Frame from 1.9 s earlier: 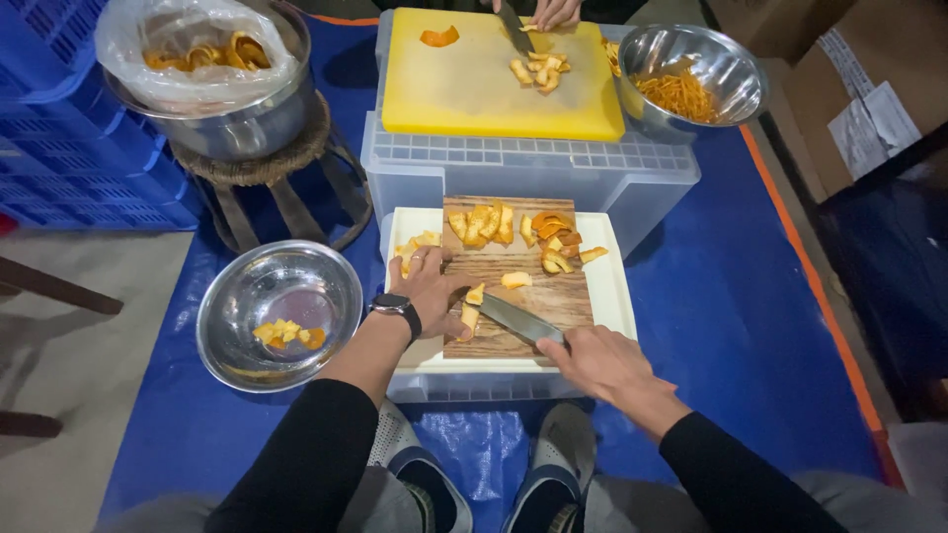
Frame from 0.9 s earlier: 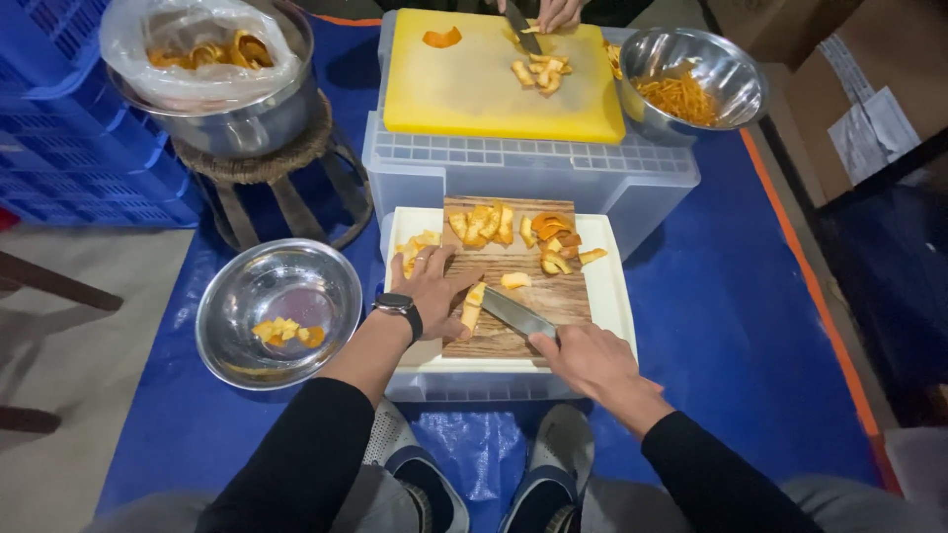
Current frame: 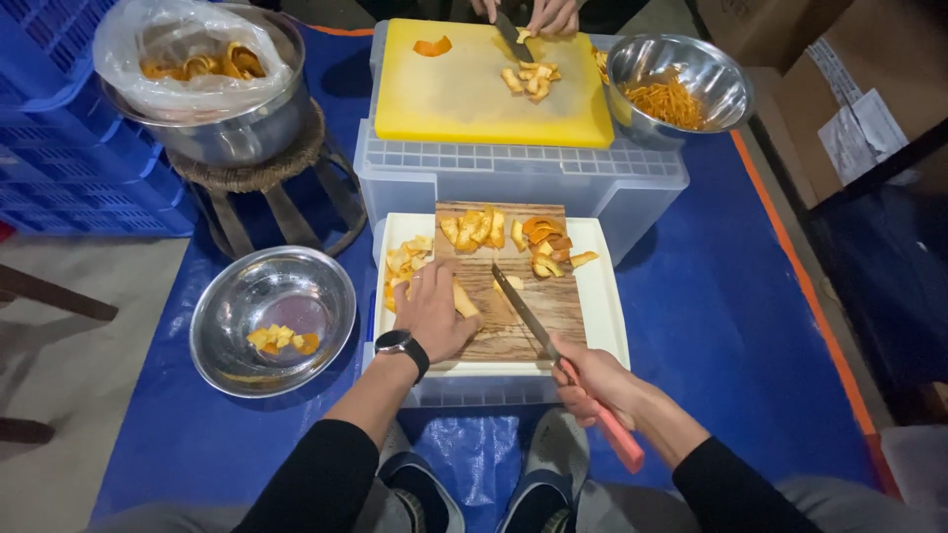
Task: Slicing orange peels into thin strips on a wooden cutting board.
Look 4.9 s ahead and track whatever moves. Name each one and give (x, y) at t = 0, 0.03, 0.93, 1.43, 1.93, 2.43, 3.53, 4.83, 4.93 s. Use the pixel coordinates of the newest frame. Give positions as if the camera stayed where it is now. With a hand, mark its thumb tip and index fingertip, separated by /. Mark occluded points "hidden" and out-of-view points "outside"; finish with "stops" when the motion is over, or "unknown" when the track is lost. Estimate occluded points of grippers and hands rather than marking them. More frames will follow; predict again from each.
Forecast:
knife with pink handle: (551, 351) (551, 351) (541, 368) (539, 364) (533, 359) (530, 352) (531, 344) (601, 334) (614, 327)
long orange peel strip: (462, 301) (461, 301) (466, 309) (464, 310) (465, 310) (464, 315) (461, 321) (497, 316) (494, 316)
left hand: (480, 320)/(454, 266) (482, 315)/(451, 264) (464, 340)/(461, 298) (467, 344)/(461, 303) (467, 343)/(462, 301) (467, 344)/(461, 299) (466, 342)/(461, 294) (497, 292)/(513, 285) (506, 294)/(507, 294)
right hand: (553, 334)/(560, 379) (554, 336)/(562, 380) (539, 366)/(575, 410) (535, 367)/(570, 400) (529, 358)/(561, 389) (527, 357)/(561, 386) (525, 345)/(559, 381) (588, 343)/(616, 371) (607, 331)/(635, 364)

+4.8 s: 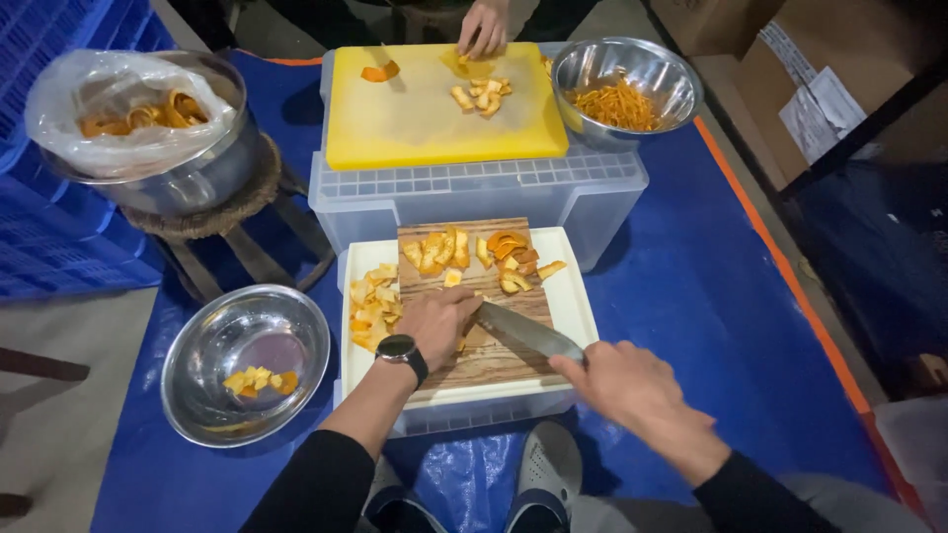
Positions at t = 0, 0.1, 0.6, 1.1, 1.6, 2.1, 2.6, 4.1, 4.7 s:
knife with pink handle: (566, 349) (578, 341) (584, 332) (555, 352) (520, 367) (456, 346) (513, 314) (585, 293) (585, 327)
long orange peel strip: (461, 342) (458, 342) (442, 340) (442, 340) (442, 340) (442, 340) (437, 340) (472, 241) (472, 241)
pale oblong pith slice: hidden hidden hidden hidden (458, 287) (381, 280) hidden hidden hidden
left hand: (465, 314)/(481, 304) (475, 314)/(477, 313) (465, 293)/(464, 297) (449, 290)/(458, 281) (451, 294)/(449, 287) (369, 294)/(368, 279) (419, 315)/(416, 303) (509, 271)/(501, 270) (457, 277)/(456, 267)
right hand: (551, 361)/(586, 385) (569, 347)/(604, 375) (575, 333)/(604, 361) (547, 327)/(557, 376) (513, 341)/(525, 384) (446, 330)/(456, 368) (508, 306)/(516, 349) (587, 290)/(580, 326) (587, 324)/(592, 363)

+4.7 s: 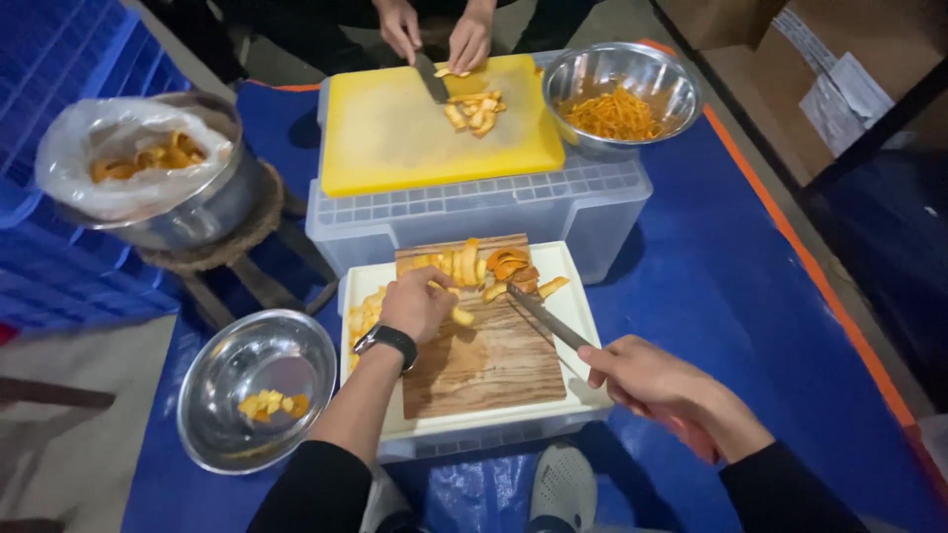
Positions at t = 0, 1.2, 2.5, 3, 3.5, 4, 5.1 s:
knife with pink handle: (584, 348) (518, 399) (500, 394) (502, 394) (499, 385) (520, 382) (510, 386)
orange peel strip: (456, 312) (425, 364) stops
left hand: (453, 299)/(453, 288) (441, 393)/(439, 347) (440, 380)/(433, 346) (444, 385)/(432, 344) (442, 386)/(430, 348) (452, 354)/(432, 336) (436, 374)/(440, 339)
right hand: (585, 345)/(593, 385) (517, 402)/(552, 415) (493, 400)/(530, 410) (495, 401)/(535, 416) (491, 391)/(530, 411) (517, 382)/(539, 424) (504, 391)/(539, 401)

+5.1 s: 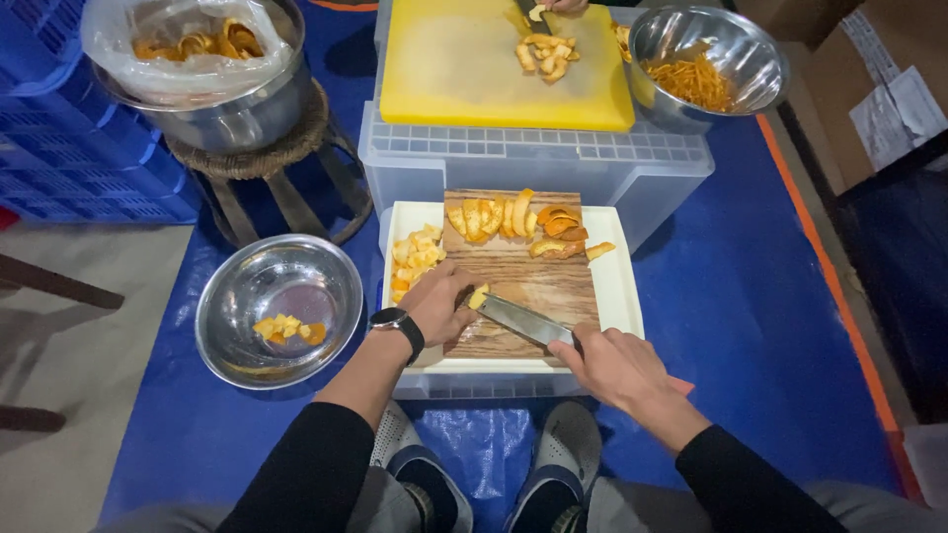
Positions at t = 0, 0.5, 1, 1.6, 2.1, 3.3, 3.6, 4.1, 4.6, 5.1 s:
knife with pink handle: (557, 336) (553, 333) (557, 329) (571, 309) (514, 290) (634, 260) (647, 254) (652, 260) (601, 320) (564, 352)
short orange peel strip: hidden hidden hidden hidden hidden hidden hidden hidden (490, 284) (480, 301)
left hand: (476, 317)/(482, 284) (475, 316)/(479, 282) (477, 315)/(476, 277) (479, 293)/(481, 284) (408, 285)/(426, 255) (486, 204)/(488, 188) (559, 217)/(565, 206) (543, 218)/(541, 223) (474, 282)/(473, 282) (481, 319)/(482, 294)
right hand: (554, 340)/(582, 356) (547, 339)/(577, 354) (553, 333)/(579, 352) (562, 316)/(588, 332) (509, 303)/(538, 311) (640, 262)/(638, 307) (656, 257)/(647, 294) (660, 263)/(651, 300) (608, 309)/(616, 351) (573, 351)/(588, 387)

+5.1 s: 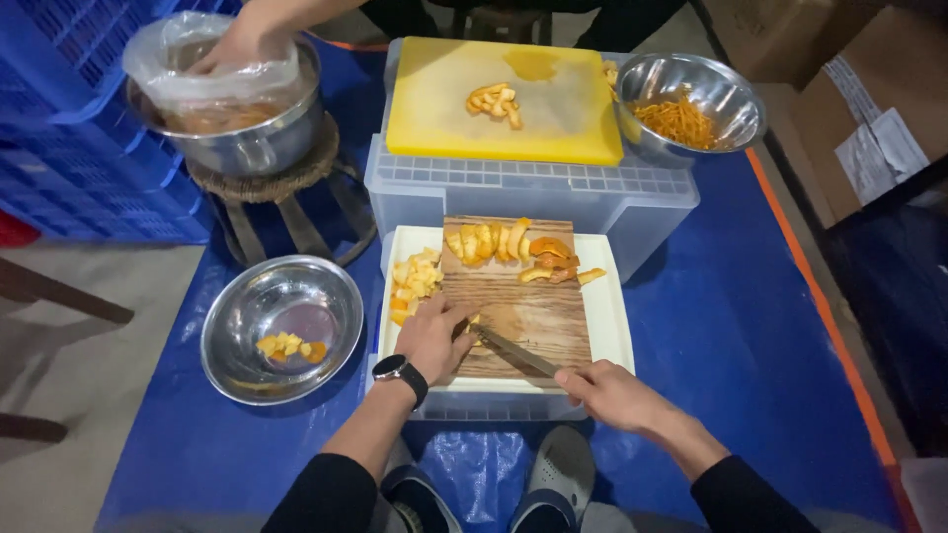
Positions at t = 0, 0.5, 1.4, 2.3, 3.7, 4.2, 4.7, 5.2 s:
knife with pink handle: (551, 372) (553, 360) (543, 355) (547, 347) (574, 366) (555, 365) (555, 369) (550, 362)
right hand: (560, 371)/(574, 407) (556, 361)/(585, 387) (543, 361)/(569, 373) (543, 350)/(573, 368) (570, 367)/(593, 403) (552, 367)/(581, 402) (555, 371)/(582, 393) (546, 367)/(577, 383)

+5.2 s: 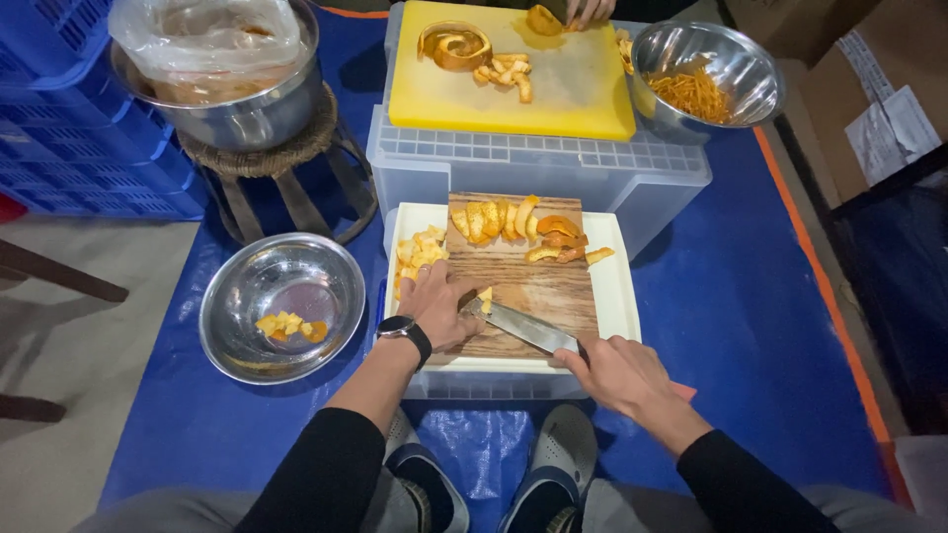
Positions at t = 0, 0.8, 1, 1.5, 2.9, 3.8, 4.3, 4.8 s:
knife with pink handle: (560, 342) (553, 336) (554, 337) (556, 334) (579, 319) (506, 274) (597, 290) (615, 287)
short orange peel strip: (484, 301) (482, 305) (485, 306) (485, 298) (490, 290) (487, 305) (487, 305) (504, 273)
left hand: (485, 329)/(480, 288) (479, 326)/(483, 288) (484, 326)/(486, 289) (486, 318)/(485, 286) (488, 312)/(486, 280) (434, 250)/(430, 249) (442, 270)/(450, 252) (495, 259)/(497, 254)
right hand: (557, 348)/(587, 363) (550, 342)/(577, 359) (553, 345)/(580, 360) (549, 337)/(576, 359) (576, 327)/(598, 339) (500, 288)/(530, 298) (590, 299)/(614, 313) (608, 294)/(629, 321)

